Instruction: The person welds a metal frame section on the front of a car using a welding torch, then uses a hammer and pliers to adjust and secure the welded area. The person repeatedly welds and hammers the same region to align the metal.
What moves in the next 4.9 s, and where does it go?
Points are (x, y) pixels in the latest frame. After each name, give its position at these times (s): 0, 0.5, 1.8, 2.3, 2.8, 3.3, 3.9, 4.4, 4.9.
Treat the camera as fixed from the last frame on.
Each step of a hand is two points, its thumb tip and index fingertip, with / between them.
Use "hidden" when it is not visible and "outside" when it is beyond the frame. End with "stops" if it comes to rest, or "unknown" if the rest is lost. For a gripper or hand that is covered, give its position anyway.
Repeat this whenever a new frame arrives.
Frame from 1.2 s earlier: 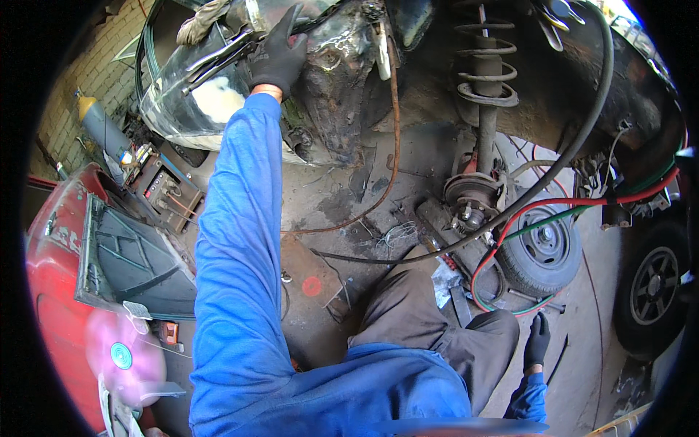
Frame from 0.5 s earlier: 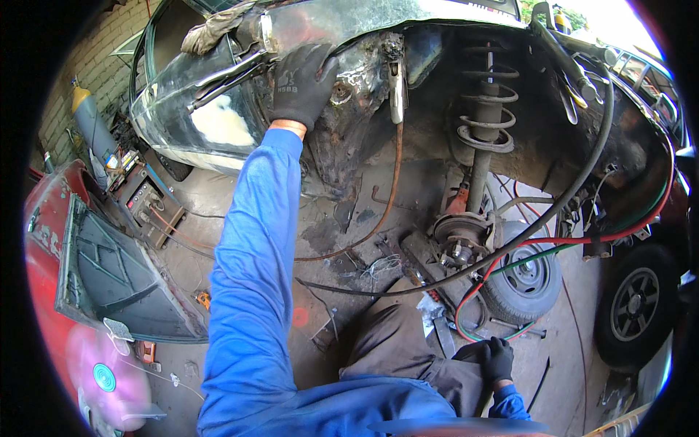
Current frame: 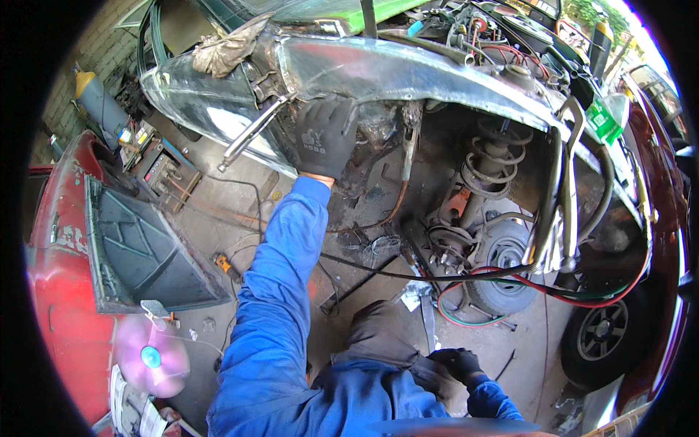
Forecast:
left hand: (355, 113)/(351, 102) (350, 133)/(351, 111) (367, 126)/(380, 136) (358, 127)/(373, 138) (363, 126)/(376, 138) (337, 160)/(341, 169) unknown
right hand: (445, 362)/(443, 356) (514, 367)/(516, 346) (610, 161)/(602, 159) (613, 165)/(606, 160) (612, 160)/(603, 159) (602, 152)/(596, 146) (641, 224)/(634, 224) (596, 335)/(563, 328) (578, 344)/(553, 352)

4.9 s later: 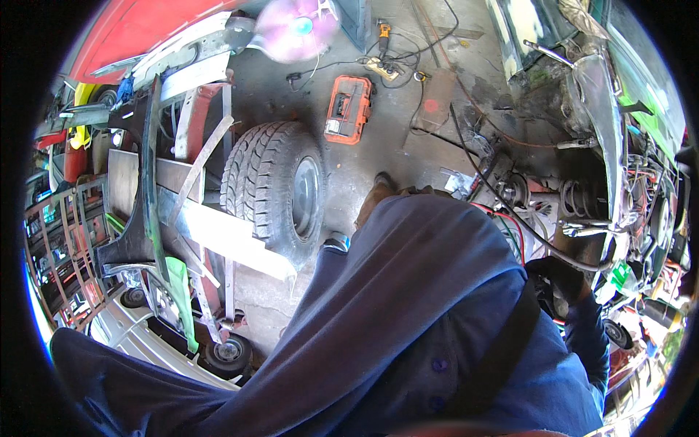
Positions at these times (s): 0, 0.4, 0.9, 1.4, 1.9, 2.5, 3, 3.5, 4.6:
amber-framed safety glasses: hidden hidden hidden hidden hidden hidden hidden (400, 217) (456, 148)
left hand: outside outside (151, 389)/(113, 378) outside (314, 338)/(303, 324) (358, 259)/(359, 260) (216, 415)/(193, 405) (188, 380)/(117, 244) (437, 116)/(429, 112)
right hand: (534, 281)/(525, 269) (529, 313)/(522, 308) (519, 317)/(515, 312) (469, 176)/(464, 170) (428, 158)/(420, 147) (373, 146)/(364, 141) unknown

